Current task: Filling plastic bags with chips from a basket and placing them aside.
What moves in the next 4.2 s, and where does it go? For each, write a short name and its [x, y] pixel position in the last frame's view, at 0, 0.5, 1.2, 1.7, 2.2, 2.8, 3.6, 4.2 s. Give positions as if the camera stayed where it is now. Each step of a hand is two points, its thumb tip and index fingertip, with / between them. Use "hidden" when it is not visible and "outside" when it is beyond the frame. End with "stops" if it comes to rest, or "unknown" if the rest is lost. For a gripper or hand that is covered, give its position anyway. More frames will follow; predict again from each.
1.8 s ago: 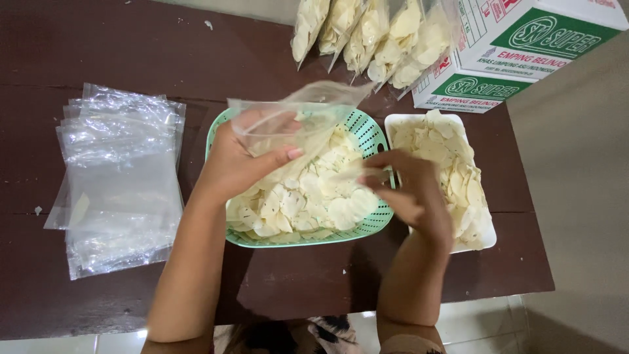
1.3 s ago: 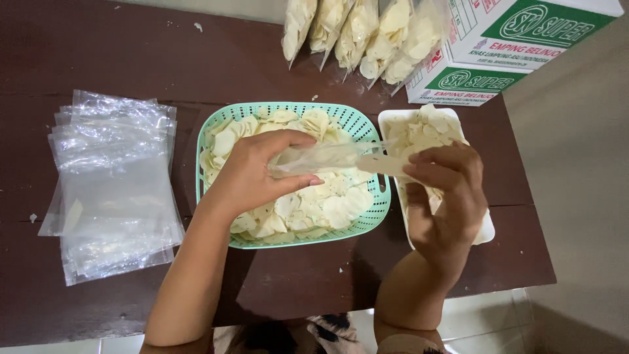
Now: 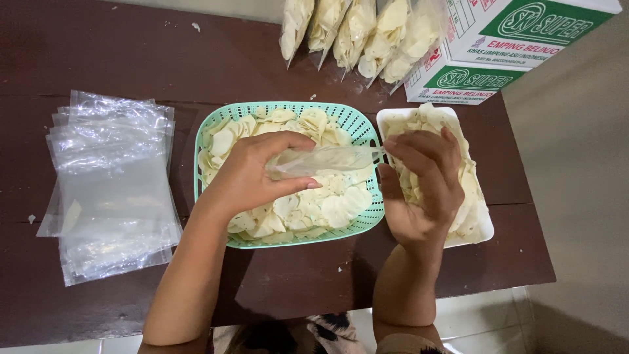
clear zip-top plastic bag with chips: [322, 161] [300, 148] [355, 103] [353, 102] [350, 104] [334, 141] [313, 159] [312, 141]
left hand: [310, 186]/[310, 150] [284, 164]/[291, 128] [284, 133]/[284, 132] [261, 127]/[264, 135] [260, 122]/[262, 129] [280, 139]/[284, 143] [265, 140]/[266, 141] [298, 163]/[278, 127]
right hand: [378, 159]/[387, 146] [340, 160]/[343, 161] [363, 130]/[376, 101] [356, 136]/[368, 136] [361, 133]/[368, 131] [375, 135]/[383, 135] [355, 182]/[365, 188] [356, 185]/[372, 167]

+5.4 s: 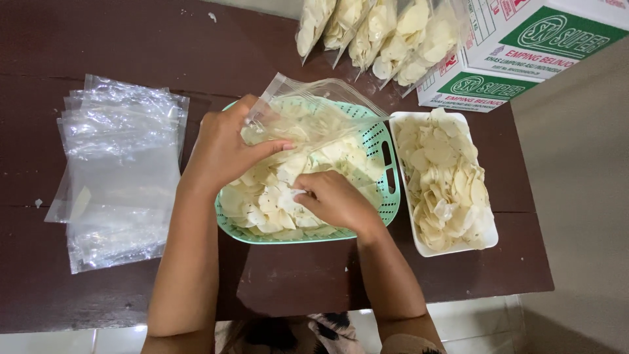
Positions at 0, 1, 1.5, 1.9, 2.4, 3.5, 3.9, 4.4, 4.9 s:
clear zip-top plastic bag with chips: [310, 120] [313, 122] [311, 127] [325, 143] [324, 143] [326, 120] [322, 118] [304, 112] [315, 142]
small stack of pale chips: [298, 194] [284, 208] [348, 192] [406, 154] hidden hidden hidden hidden hidden
left hand: [289, 150]/[270, 118] [288, 152]/[272, 117] [292, 154]/[273, 120] [304, 164]/[289, 131] [303, 167]/[288, 131] [302, 146]/[300, 107] [302, 136]/[298, 96] [340, 166]/[275, 67] [305, 144]/[313, 105]
right hand: [298, 198]/[300, 197] [280, 220]/[278, 206] [330, 200]/[331, 189] [403, 161]/[420, 159] [412, 151]/[407, 137] [375, 148]/[375, 148] [362, 151]/[365, 154] [318, 175]/[316, 153] [358, 142]/[355, 139]

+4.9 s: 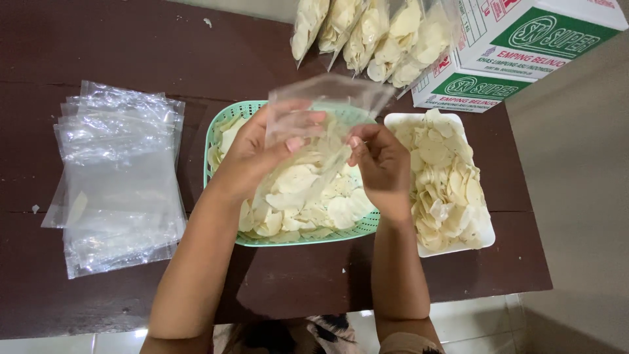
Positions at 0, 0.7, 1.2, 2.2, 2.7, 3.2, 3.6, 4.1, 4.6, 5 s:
clear zip-top plastic bag with chips: [310, 143] [305, 131] [302, 123] [307, 128] [307, 128] [307, 131] [326, 154] [333, 164] [298, 145] [318, 119]
small stack of pale chips: hidden hidden hidden hidden hidden [311, 203] [397, 197] hidden hidden hidden
left hand: [300, 145]/[307, 106] [310, 167]/[302, 116] [312, 160]/[292, 108] [314, 163]/[294, 113] [314, 165]/[295, 115] [310, 170]/[297, 121] [322, 184]/[315, 131] [328, 196]/[326, 146] [266, 152]/[304, 113] [309, 150]/[310, 108]
right hand: [352, 142]/[350, 140] [331, 174]/[329, 155] [317, 193]/[325, 185] [302, 228]/[296, 217] [300, 230]/[297, 223] [313, 214]/[308, 207] [381, 194]/[406, 198] [372, 169]/[378, 161] [353, 162]/[357, 162] [366, 143]/[367, 143]

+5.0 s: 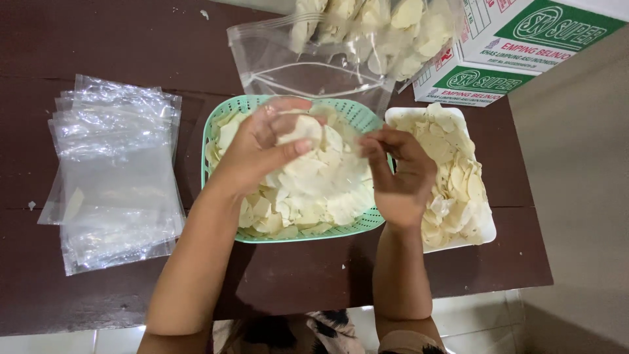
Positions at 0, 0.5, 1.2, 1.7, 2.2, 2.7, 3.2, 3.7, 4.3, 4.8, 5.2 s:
clear zip-top plastic bag with chips: [316, 113] [288, 92] [295, 96] [292, 96] [291, 96] [292, 94] [296, 95] [296, 95] [295, 94] [297, 103] [326, 146]
small stack of pale chips: hidden hidden hidden hidden hidden [306, 190] [284, 199] [283, 204] [293, 193] [346, 170] [402, 145]
left hand: [307, 145]/[307, 102] [291, 129]/[275, 83] [295, 133]/[281, 92] [294, 130]/[282, 94] [291, 132]/[279, 92] [290, 131]/[278, 89] [294, 132]/[282, 92] [293, 133]/[280, 92] [290, 131]/[276, 92] [290, 134]/[278, 94] [309, 167]/[311, 129]
right hand: [366, 138]/[367, 138] [305, 209]/[298, 203] [301, 223]/[290, 185] [306, 208]/[299, 186] [309, 208]/[300, 196] [311, 198]/[305, 191] [284, 216]/[279, 193] [280, 228]/[282, 200] [293, 212]/[284, 186] [342, 183]/[349, 154] [398, 146]/[420, 151]

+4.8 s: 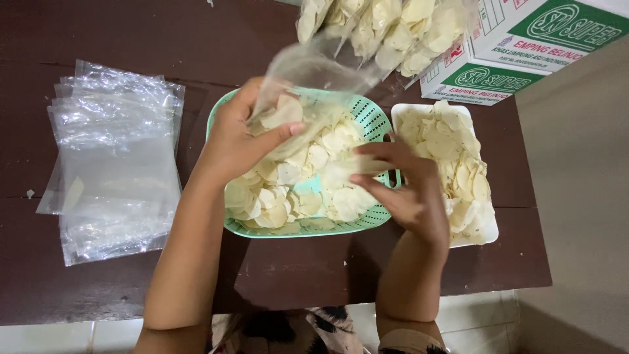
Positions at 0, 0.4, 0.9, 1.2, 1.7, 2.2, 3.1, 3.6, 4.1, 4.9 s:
clear zip-top plastic bag with chips: [305, 98] [333, 142] [334, 148] [330, 138] [312, 112] [292, 91] [299, 92] [300, 92] [300, 91] [318, 106]
small stack of pale chips: [354, 168] [414, 144] hidden hidden hidden hidden hidden hidden hidden hidden
small stack of pale chips: hidden hidden hidden hidden hidden hidden [318, 183] [290, 193] [287, 203] [377, 162]
left hand: [297, 130]/[285, 88] [315, 164]/[318, 125] [315, 171]/[318, 131] [310, 166]/[314, 126] [304, 149]/[311, 102] [293, 127]/[281, 83] [295, 130]/[285, 89] [296, 130]/[285, 91] [295, 132]/[284, 90] [303, 144]/[296, 101]
right hand: [349, 181]/[357, 151] [409, 145]/[432, 150] [394, 159]/[382, 136] [426, 161]/[426, 131] [345, 149]/[343, 152] [317, 185]/[307, 174] [317, 191]/[311, 179] [282, 207]/[288, 186] [287, 216]/[284, 197] [377, 171]/[386, 162]

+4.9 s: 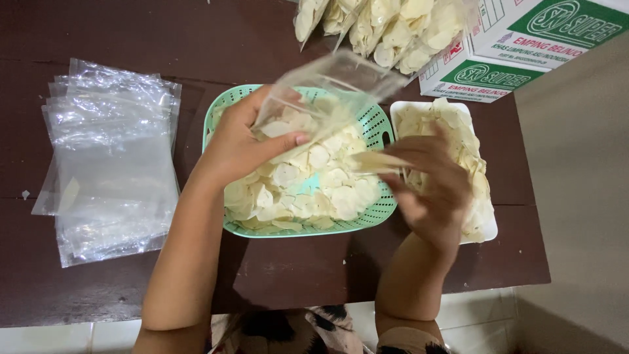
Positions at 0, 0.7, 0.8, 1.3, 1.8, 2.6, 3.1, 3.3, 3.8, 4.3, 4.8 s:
clear zip-top plastic bag with chips: [319, 103] [342, 148] [344, 149] [346, 151] [342, 157] [310, 113] [279, 85] [286, 88] [285, 85] [289, 87] [290, 88]
small stack of pale chips: [378, 161] [430, 150] [441, 154] [388, 143] hidden hidden hidden hidden hidden hidden hidden
left hand: [304, 143]/[297, 98] [320, 177]/[321, 133] [321, 179]/[322, 136] [320, 178]/[322, 138] [320, 183]/[326, 142] [302, 151]/[308, 108] [280, 137]/[267, 84] [284, 141]/[274, 90] stops
right hand: [378, 171]/[388, 161] [418, 160]/[442, 148] [437, 163]/[458, 152] [398, 154]/[408, 145] [393, 158]/[376, 147] [353, 144]/[358, 139] [251, 217]/[230, 201] [250, 207]/[245, 196] [305, 169]/[305, 171] [280, 213]/[280, 189] [275, 217]/[274, 203]

